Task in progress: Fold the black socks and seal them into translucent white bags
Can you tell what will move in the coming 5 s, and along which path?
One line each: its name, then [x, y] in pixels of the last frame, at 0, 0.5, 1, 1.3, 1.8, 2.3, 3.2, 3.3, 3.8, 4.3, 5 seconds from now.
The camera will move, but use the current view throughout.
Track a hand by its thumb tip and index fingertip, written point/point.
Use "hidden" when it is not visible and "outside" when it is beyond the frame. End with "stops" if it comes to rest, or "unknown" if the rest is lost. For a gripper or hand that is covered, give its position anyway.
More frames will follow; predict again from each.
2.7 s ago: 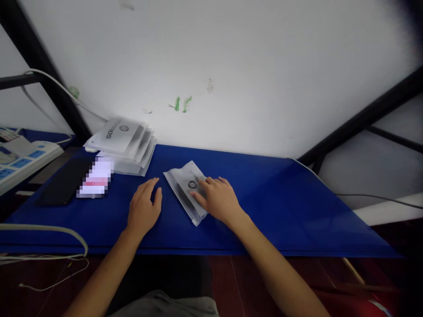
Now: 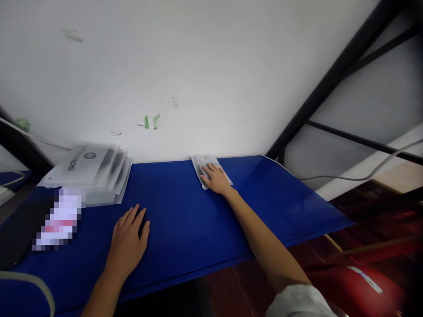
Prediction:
translucent white bag with logo: [79, 165] [79, 165] [79, 165] [79, 165] [79, 165] [79, 165] [79, 165] [79, 165] [79, 165] [82, 165] [146, 200]
left hand: [147, 221]/[145, 209] [147, 221]/[145, 209] [147, 221]/[146, 208] [147, 221]/[146, 208] [147, 220]/[146, 208] [147, 220]/[146, 208] [79, 192]/[76, 182] [67, 187]/[54, 178] [56, 185]/[45, 180] [48, 184]/[54, 181] [113, 221]/[119, 221]
right hand: [201, 176]/[202, 166] [205, 175]/[204, 167] [205, 173]/[204, 166] [184, 191]/[184, 177] [172, 212]/[169, 197] [172, 211]/[169, 197] [128, 177]/[128, 171] [121, 171]/[121, 167] [113, 161]/[115, 165] [114, 159]/[115, 163] [171, 192]/[172, 196]

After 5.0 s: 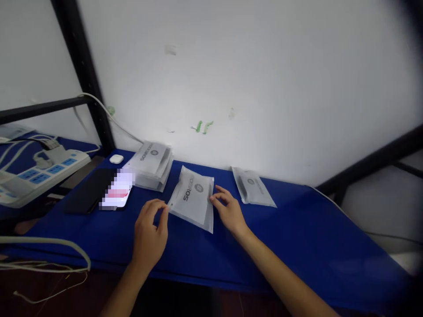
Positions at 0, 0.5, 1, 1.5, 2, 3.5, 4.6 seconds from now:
translucent white bag with logo: [192, 198] [201, 216] [201, 216] [195, 218] [195, 214] [198, 208] [199, 207]
left hand: [165, 207]/[167, 208] [184, 222]/[183, 208] [185, 228]/[184, 208] [188, 221]/[193, 210] [198, 234]/[201, 212] [217, 218]/[217, 218] [214, 219]/[216, 217]
right hand: [210, 197]/[209, 201] [215, 219]/[212, 205] [214, 217]/[211, 204] [214, 211]/[211, 207] [213, 241]/[212, 217] [233, 222]/[227, 221] [233, 222]/[228, 223]

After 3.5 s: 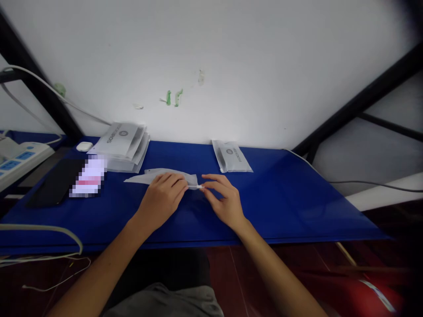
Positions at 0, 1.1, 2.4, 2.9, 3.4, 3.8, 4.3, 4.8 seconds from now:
translucent white bag with logo: [165, 179] [166, 178] [167, 180] [175, 178] [179, 176] [177, 184] [177, 185] [181, 185]
left hand: [186, 186]/[188, 186] [184, 187]/[187, 186] [169, 186]/[173, 186] [157, 185]/[161, 186] [146, 188]/[151, 188] [166, 190]/[164, 173] [168, 184]/[166, 173] [154, 172]/[155, 171]
right hand: [204, 187]/[199, 188] [204, 187]/[200, 189] [203, 186]/[201, 191] [209, 184]/[207, 189] [213, 184]/[211, 189] [196, 191]/[194, 176] [193, 190]/[190, 178] [196, 169]/[194, 164]

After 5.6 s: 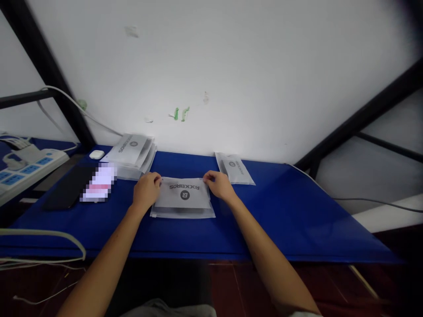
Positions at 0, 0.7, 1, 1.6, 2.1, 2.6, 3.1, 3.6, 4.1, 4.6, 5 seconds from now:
translucent white bag with logo: [183, 197] [190, 186] [192, 171] stops
black socks: hidden [192, 207] [191, 202] [189, 192] [186, 193] [184, 192] [183, 201] stops
left hand: [159, 179]/[161, 181] [160, 166]/[164, 166] [157, 153]/[163, 150] [180, 186]/[181, 176] [180, 193]/[179, 179] [181, 196]/[180, 188] [180, 213]/[184, 213] [169, 206]/[173, 194] [171, 208]/[172, 195] stops
right hand: [207, 180]/[203, 181] [227, 169]/[224, 171] [236, 156]/[232, 157] [199, 184]/[196, 177] [190, 195]/[189, 190] [189, 197]/[188, 189] [191, 203]/[185, 199] [185, 216]/[183, 195] [190, 209]/[185, 195] [192, 211]/[188, 197] [191, 211]/[188, 197]

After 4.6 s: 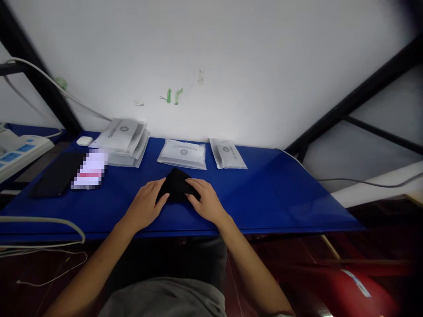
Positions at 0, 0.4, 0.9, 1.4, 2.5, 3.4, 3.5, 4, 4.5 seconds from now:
left hand: [167, 193]/[166, 179] [167, 193]/[166, 178] [166, 193]/[167, 177] [166, 193]/[171, 178] [164, 196]/[168, 178] [158, 193]/[162, 187] [157, 194]/[161, 189] [141, 181]/[147, 177] [165, 184]/[166, 172]
right hand: [187, 193]/[183, 180] [186, 193]/[183, 180] [184, 200]/[184, 178] [184, 201]/[183, 186] [194, 188]/[185, 184] [194, 184]/[196, 189] [195, 185]/[195, 188] [216, 182]/[210, 179] [203, 182]/[201, 176]

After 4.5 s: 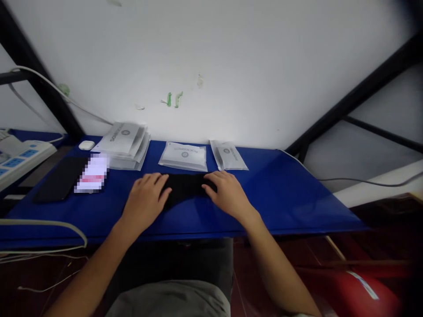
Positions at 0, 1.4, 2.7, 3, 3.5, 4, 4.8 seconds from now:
black socks: [185, 188] [186, 191] [184, 188] [185, 193] [185, 178] [184, 203] [182, 184]
left hand: [167, 187]/[168, 175] [157, 179]/[158, 180] [164, 187]/[166, 189] [159, 182]/[161, 174] [154, 171]/[158, 171] [169, 199]/[166, 192] [162, 184]/[162, 182]
right hand: [205, 185]/[202, 179] [220, 190]/[219, 181] [218, 189]/[215, 192] [217, 188]/[214, 183] [224, 176]/[220, 175] [206, 200]/[204, 192] [216, 186]/[210, 183]

